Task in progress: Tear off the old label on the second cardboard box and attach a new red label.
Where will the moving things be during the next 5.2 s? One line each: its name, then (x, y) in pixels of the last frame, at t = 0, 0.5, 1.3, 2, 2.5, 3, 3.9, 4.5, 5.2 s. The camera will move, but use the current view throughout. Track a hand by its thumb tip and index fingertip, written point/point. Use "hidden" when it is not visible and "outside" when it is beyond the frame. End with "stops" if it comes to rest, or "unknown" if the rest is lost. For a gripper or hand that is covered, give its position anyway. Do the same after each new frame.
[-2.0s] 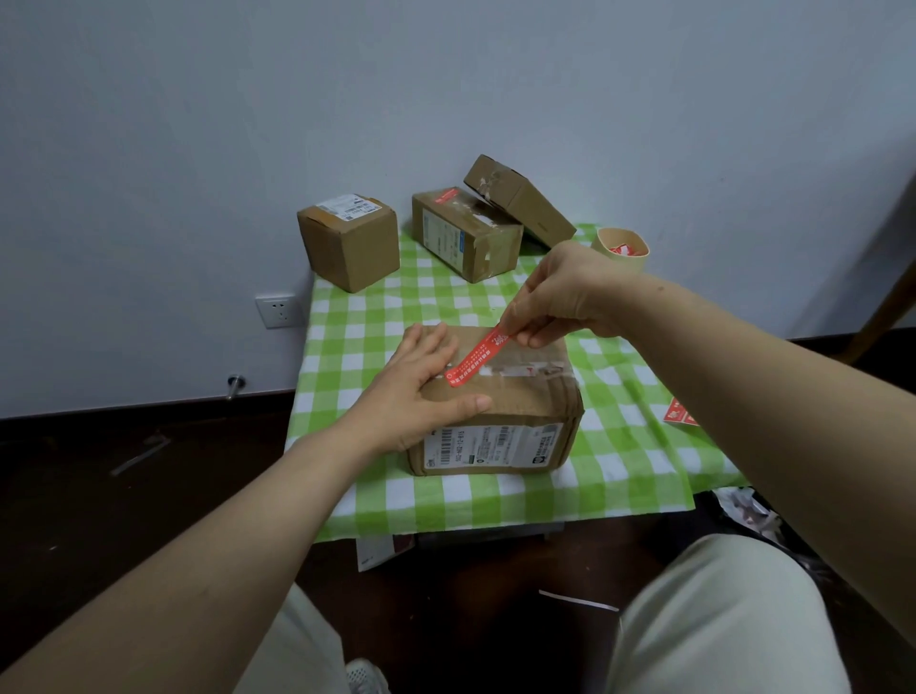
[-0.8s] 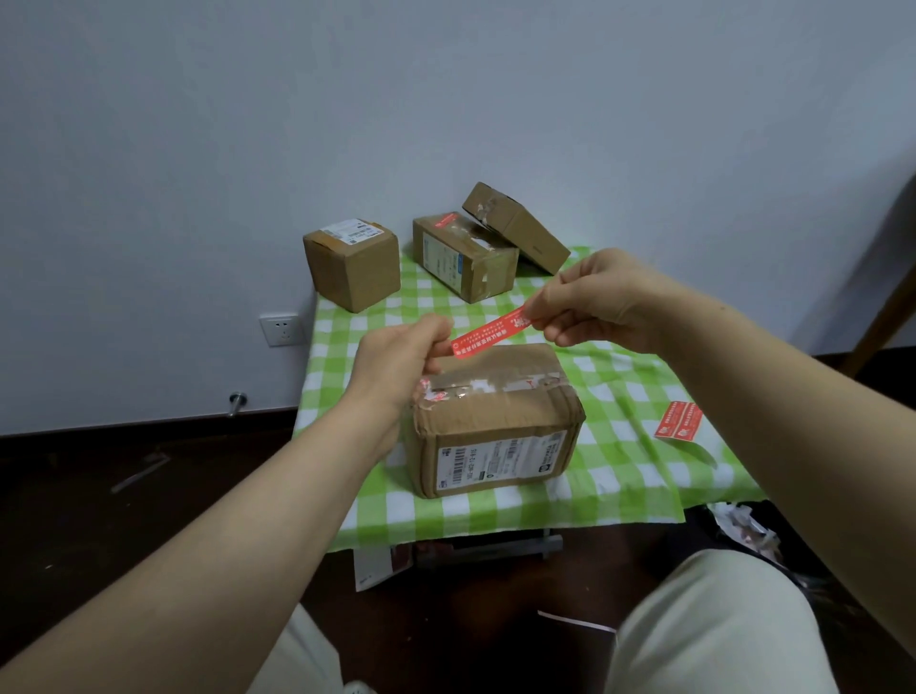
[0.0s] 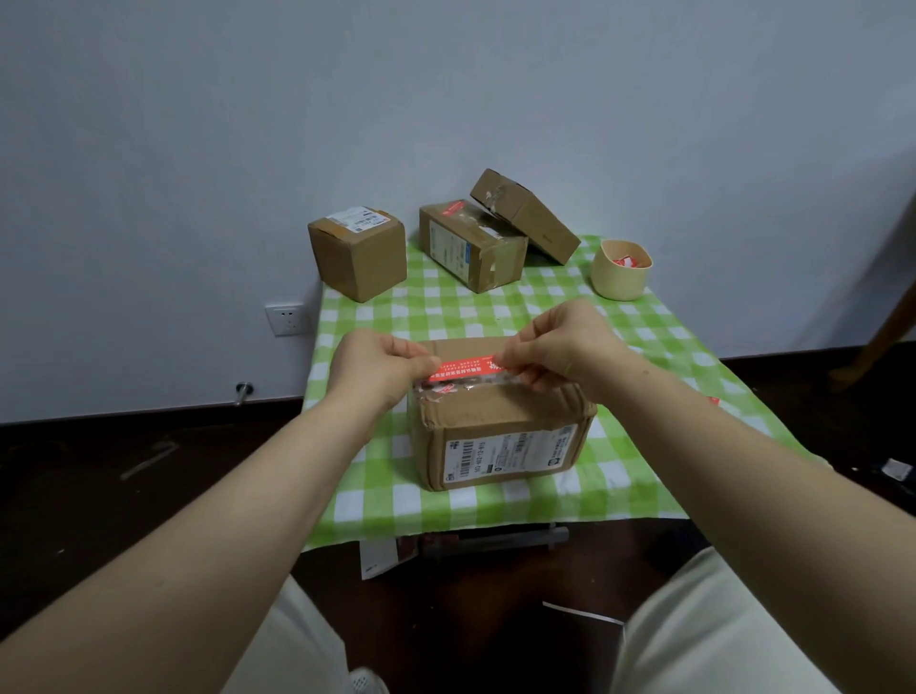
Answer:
left hand: (443, 358)/(432, 357) (446, 362)/(435, 362) (444, 368)/(437, 367) (440, 371)/(432, 368) (493, 450)/(476, 347) (486, 439)/(473, 349) (487, 435)/(457, 344) (464, 369)/(434, 370) (463, 382)/(442, 377)
right hand: (498, 364)/(510, 364) (497, 372)/(509, 374) (496, 371)/(508, 373) (501, 378)/(517, 377) (505, 438)/(471, 350) (511, 440)/(480, 358) (486, 455)/(471, 355) (467, 366)/(548, 325) (469, 377)/(548, 332)

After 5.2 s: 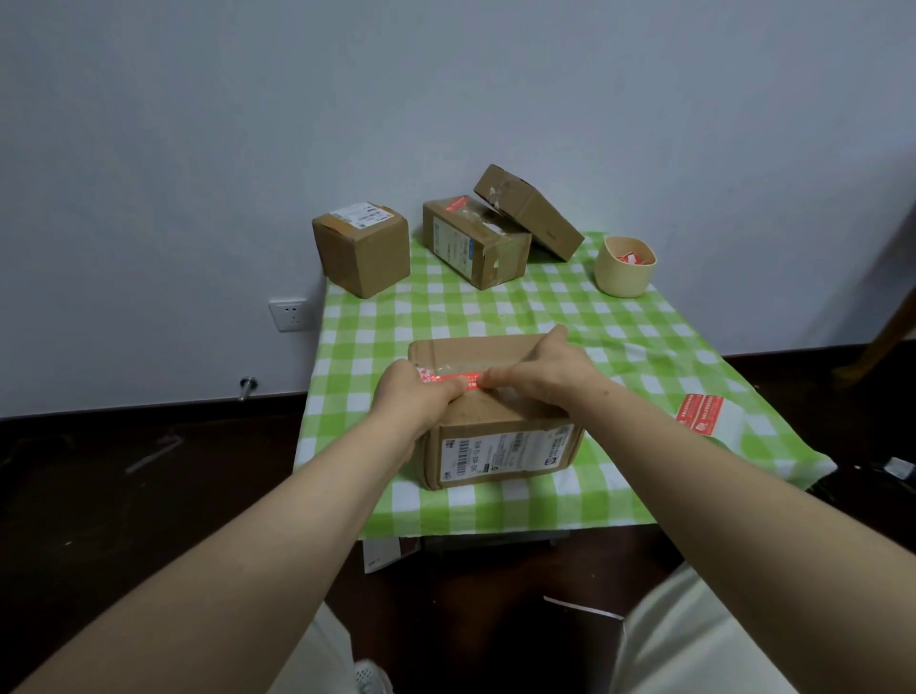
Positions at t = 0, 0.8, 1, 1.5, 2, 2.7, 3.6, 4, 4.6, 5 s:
cardboard box with white shipping label: (495, 412) (495, 412) (495, 412) (495, 412) (495, 412) (495, 412) (493, 353) (487, 349) (476, 363) (469, 333)
red label strip: (462, 379) (462, 379) (462, 379) (462, 379) (462, 379) (462, 379) (466, 367) (463, 365) stops
left hand: (466, 379)/(445, 374) (435, 375)/(432, 363) (476, 416)/(467, 332) (482, 426)/(458, 340) (490, 425)/(465, 337) (477, 445)/(459, 347) (400, 283)/(422, 311) (431, 398)/(389, 319) (432, 335)/(395, 326) (345, 266)/(385, 324)
right hand: (472, 374)/(551, 329) (527, 349)/(547, 333) (505, 426)/(481, 336) (515, 447)/(495, 347) (487, 444)/(468, 346) (493, 448)/(472, 353) (594, 267)/(565, 304) (594, 305)/(562, 314) (547, 341)/(542, 329) (536, 284)/(524, 318)

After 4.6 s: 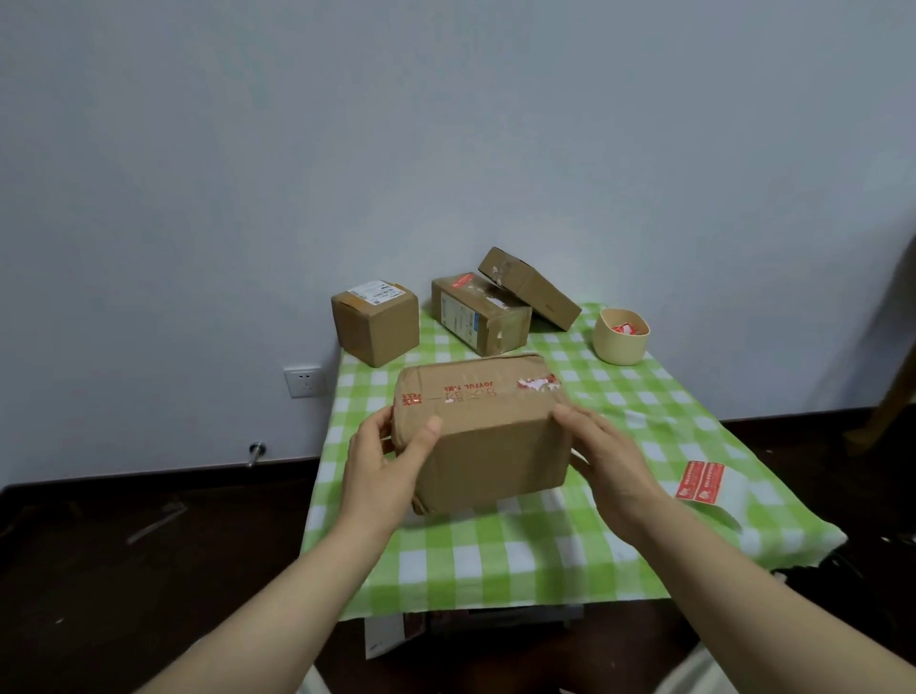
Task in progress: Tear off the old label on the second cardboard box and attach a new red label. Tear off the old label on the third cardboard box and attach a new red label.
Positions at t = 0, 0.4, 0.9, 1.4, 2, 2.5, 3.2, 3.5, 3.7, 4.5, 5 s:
cardboard box with white shipping label: (481, 435) (475, 406) (469, 387) (432, 397) (428, 248) (375, 252) (382, 263) stops
flat printed cardboard box: (531, 288) (531, 288) (531, 288) (531, 288) (531, 288) (531, 288) (508, 273) (518, 279) (515, 280) (518, 350) (469, 450)
red label strip: (465, 433) (463, 432) (441, 386) (421, 346) (396, 266) (382, 220) (375, 227) stops
red label strip: hidden hidden hidden hidden hidden hidden hidden hidden hidden (520, 336) (473, 476)
left hand: (441, 409)/(407, 398) (364, 346)/(397, 396) (467, 456)/(398, 318) (391, 336)/(395, 379) (328, 311)/(351, 334) (323, 308)/(343, 328) (416, 291)/(430, 309) (463, 299)/(475, 316) (462, 308)/(472, 324) (450, 318)/(449, 354) (451, 477)/(450, 469)
right hand: (546, 413)/(542, 401) (534, 361)/(525, 390) (562, 373)/(531, 412) (466, 429)/(494, 345) (441, 246)/(456, 263) (369, 248)/(405, 236) (493, 279)/(510, 251) (505, 288)/(534, 263) (507, 292)/(528, 270) (544, 408)/(547, 343) (522, 455)/(549, 431)

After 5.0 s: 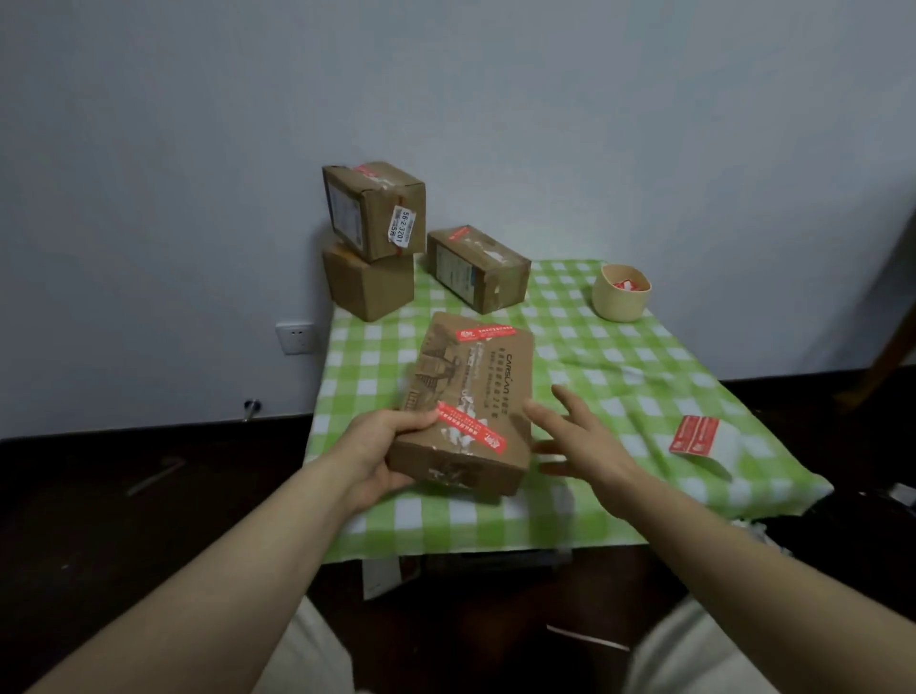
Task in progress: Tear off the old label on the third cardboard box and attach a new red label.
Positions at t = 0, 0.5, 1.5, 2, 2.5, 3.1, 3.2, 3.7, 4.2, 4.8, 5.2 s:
flat printed cardboard box: (465, 403) (469, 430) stops
red label strip: (469, 426) (515, 436) (529, 440) (525, 442) (523, 444) (521, 445) (521, 445) (524, 444) (523, 445) (525, 440) (525, 436)
left hand: (447, 427)/(446, 420) (420, 414)/(405, 450) (536, 495)/(526, 408) (537, 500)/(526, 410) (537, 500)/(530, 407) (542, 499)/(530, 407) (541, 501)/(530, 408) (543, 502)/(530, 408) (536, 500)/(529, 409) stops
right hand: (520, 406)/(546, 384) (535, 404)/(514, 393) (556, 423)/(552, 413) (552, 424)/(546, 413) (547, 415)/(549, 419) (541, 414)/(551, 415) (541, 415)/(552, 416) (543, 420)/(546, 415) (544, 423)/(549, 419) (548, 417)/(550, 412) (546, 410)/(548, 405)

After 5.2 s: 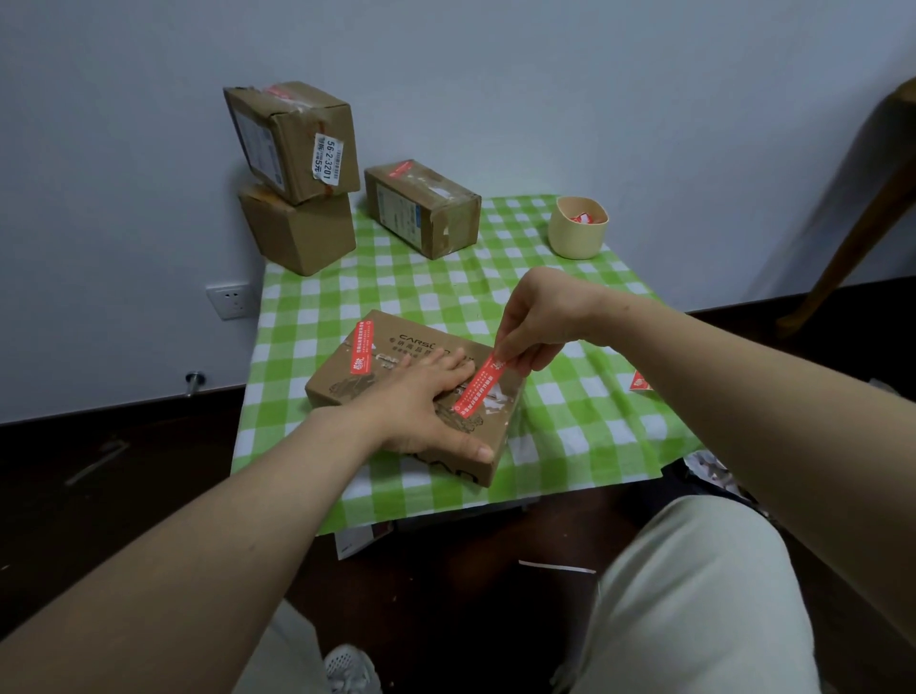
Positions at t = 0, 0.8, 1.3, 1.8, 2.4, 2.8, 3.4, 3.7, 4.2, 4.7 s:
red label strip: (478, 386) (499, 324) (453, 290) (461, 329) (465, 332) (469, 337) (475, 336) (475, 338) (473, 330) (468, 328)
left hand: (491, 453)/(480, 354) (433, 449)/(453, 345) (446, 341)/(443, 347) (429, 317)/(429, 317) (443, 325)/(438, 317) (446, 331)/(447, 328) (451, 324)/(451, 322) (453, 326)/(453, 322) (444, 318)/(443, 314) (441, 323)/(441, 316)
right hand: (499, 356)/(502, 351) (511, 339)/(512, 345) (475, 294)/(484, 298) (495, 323)/(496, 328) (498, 333)/(504, 334) (503, 342)/(512, 346) (510, 348)/(519, 349) (510, 350)/(519, 352) (505, 296)/(502, 341) (497, 324)/(504, 335)

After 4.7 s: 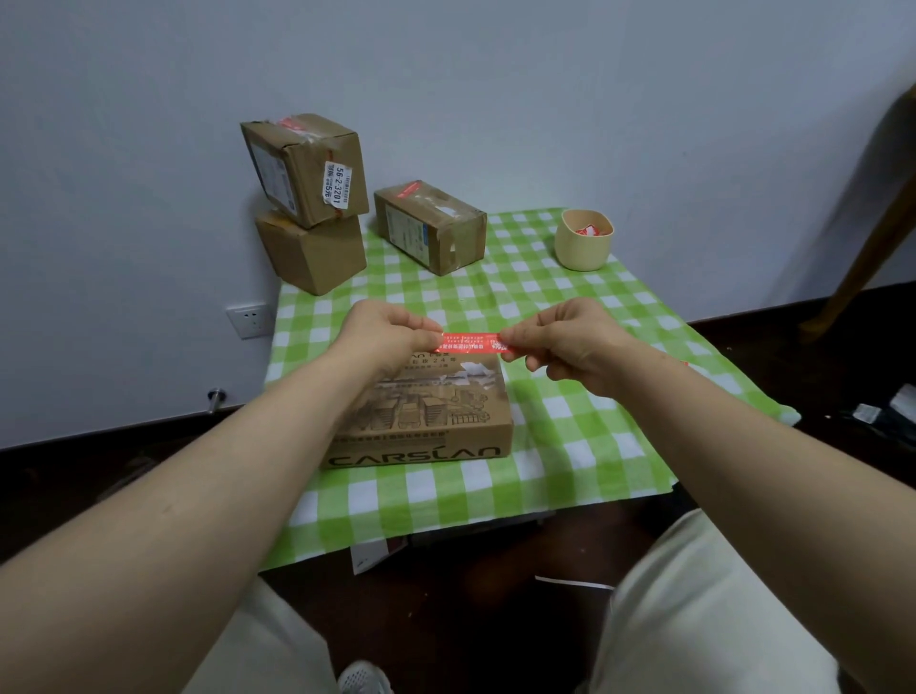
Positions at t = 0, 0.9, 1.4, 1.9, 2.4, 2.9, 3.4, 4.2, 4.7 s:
red label strip: (471, 343) (464, 373) (466, 377) (465, 379) (466, 379) (471, 379) (473, 380) (462, 375) (458, 378)
left hand: (445, 340)/(444, 332) (454, 364)/(440, 365) (459, 370)/(440, 368) (457, 371)/(440, 371) (456, 374)/(441, 372) (455, 375)/(442, 373) (456, 376)/(441, 374) (432, 370)/(433, 338) (470, 446)/(461, 358)
right hand: (499, 339)/(506, 349) (487, 374)/(500, 377) (486, 377)/(499, 381) (486, 379)/(501, 383) (483, 378)/(501, 382) (504, 363)/(510, 381) (501, 378)/(506, 381) (497, 370)/(509, 335) (482, 447)/(461, 360)

